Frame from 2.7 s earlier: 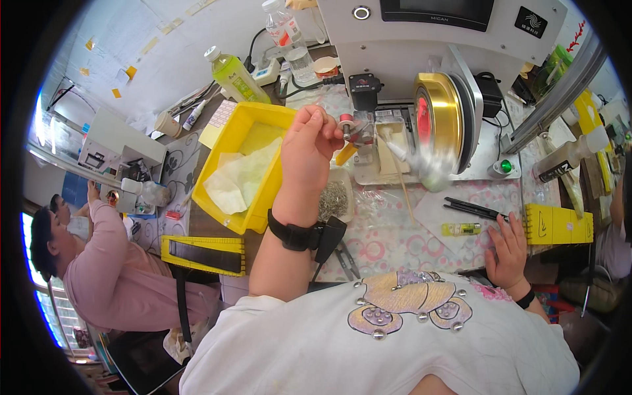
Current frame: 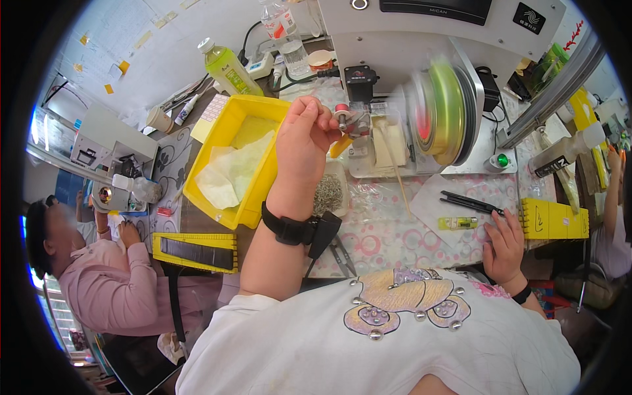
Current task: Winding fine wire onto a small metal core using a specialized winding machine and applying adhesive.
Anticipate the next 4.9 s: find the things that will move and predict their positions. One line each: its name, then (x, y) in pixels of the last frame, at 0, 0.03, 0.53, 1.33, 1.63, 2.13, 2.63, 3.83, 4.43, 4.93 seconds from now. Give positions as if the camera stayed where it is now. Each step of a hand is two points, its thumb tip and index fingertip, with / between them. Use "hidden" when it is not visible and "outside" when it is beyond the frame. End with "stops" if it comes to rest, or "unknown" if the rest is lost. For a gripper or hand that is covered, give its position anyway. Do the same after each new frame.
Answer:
black razor knife: (472, 203) (472, 203) (472, 203) (472, 203) (472, 203) (472, 203) (472, 203) (476, 203) (605, 175) (485, 49)
left hand: (312, 103)/(315, 113) (312, 103)/(315, 113) (312, 104)/(315, 111) (310, 102)/(315, 109) (311, 104)/(314, 112) (310, 103)/(315, 109) (289, 101)/(300, 93) (333, 115)/(334, 113) (374, 156)/(378, 152) (333, 115)/(331, 111)

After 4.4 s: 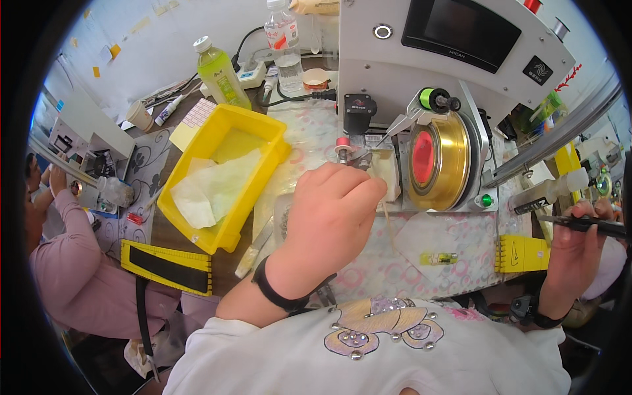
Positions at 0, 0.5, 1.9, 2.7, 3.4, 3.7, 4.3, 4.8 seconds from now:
black razor knife: (588, 225) (516, 119) (471, 61) (470, 72) (447, 94) (429, 109) (413, 112) (403, 111)
left hand: (369, 194)/(375, 191) (331, 146)/(331, 141) (351, 156)/(353, 152) (365, 176)/(370, 169) (366, 201)/(380, 187) (368, 198)/(379, 189) unknown
right hand: (590, 231)/(594, 210) (497, 136)/(495, 99) (418, 71)/(412, 60) (412, 96)/(414, 81) (419, 130)/(420, 114) (421, 151)/(421, 135) (416, 159)/(416, 144) (416, 161)/(416, 146)

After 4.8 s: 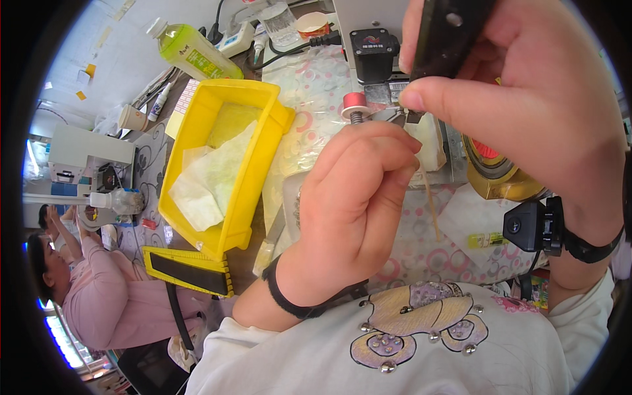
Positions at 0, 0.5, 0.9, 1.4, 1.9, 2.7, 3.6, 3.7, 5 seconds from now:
black razor knife: (444, 39) (439, 42) (441, 40) (440, 44) (439, 43) (458, 50) stops
left hand: (399, 174)/(407, 166) (395, 171)/(406, 162) (395, 171)/(404, 159) (389, 163)/(402, 159) (397, 165)/(406, 153) (401, 171)/(410, 158) (405, 169)/(419, 162) (405, 170)/(419, 162) (402, 168)/(413, 161)
right hand: (474, 123)/(472, 98) (473, 123)/(471, 98) (474, 125)/(472, 101) (471, 126)/(471, 100) (471, 126)/(471, 100) (463, 133)/(465, 106) (468, 140)/(471, 115) (469, 140)/(472, 114) (471, 146)/(479, 117)

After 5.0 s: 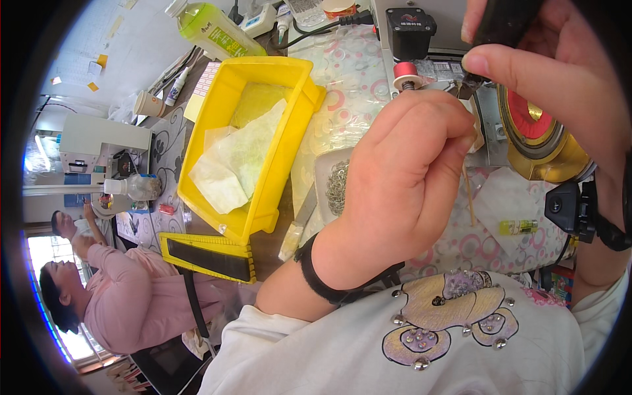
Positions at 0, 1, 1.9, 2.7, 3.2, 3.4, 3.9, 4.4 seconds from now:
black razor knife: (502, 28) (501, 32) hidden (573, 209) stops
metal clamp with yellow lever: (429, 87) (429, 87) (429, 87) (429, 87) (393, 125) (400, 126) (384, 121) hidden
left hand: (448, 145)/(462, 137) (451, 148)/(458, 135) (401, 137)/(407, 123) (185, 97)/(192, 77) (376, 118)/(382, 102) (404, 136)/(396, 115) (393, 123)/(376, 89) (432, 78)/(434, 68)
right hand: (518, 125)/(525, 97) (518, 135)/(526, 107) (580, 232)/(598, 208) (496, 268)/(481, 244) (464, 84)/(458, 87) (453, 79)/(454, 86) (447, 75)/(445, 80) (448, 70)/(444, 76)

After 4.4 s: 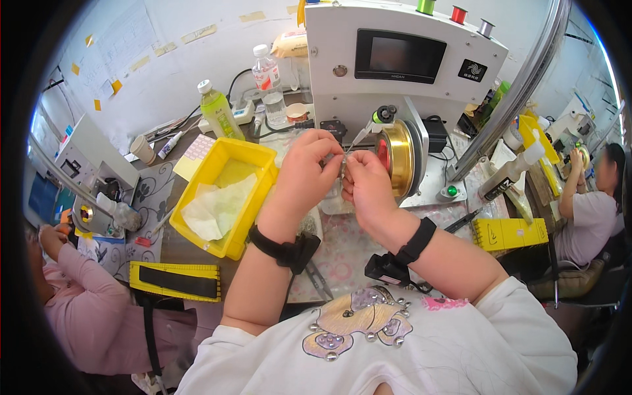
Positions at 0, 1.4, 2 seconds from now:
small glue bottle with teal tip: hidden (611, 167) (426, 190)
small metal core: (344, 161) (342, 180) (341, 176)
left hand: (338, 159)/(338, 154) (336, 190)/(337, 184) (336, 188)/(338, 183)
right hand: (348, 155)/(347, 158) (616, 176)/(613, 156) (433, 221)/(423, 171)

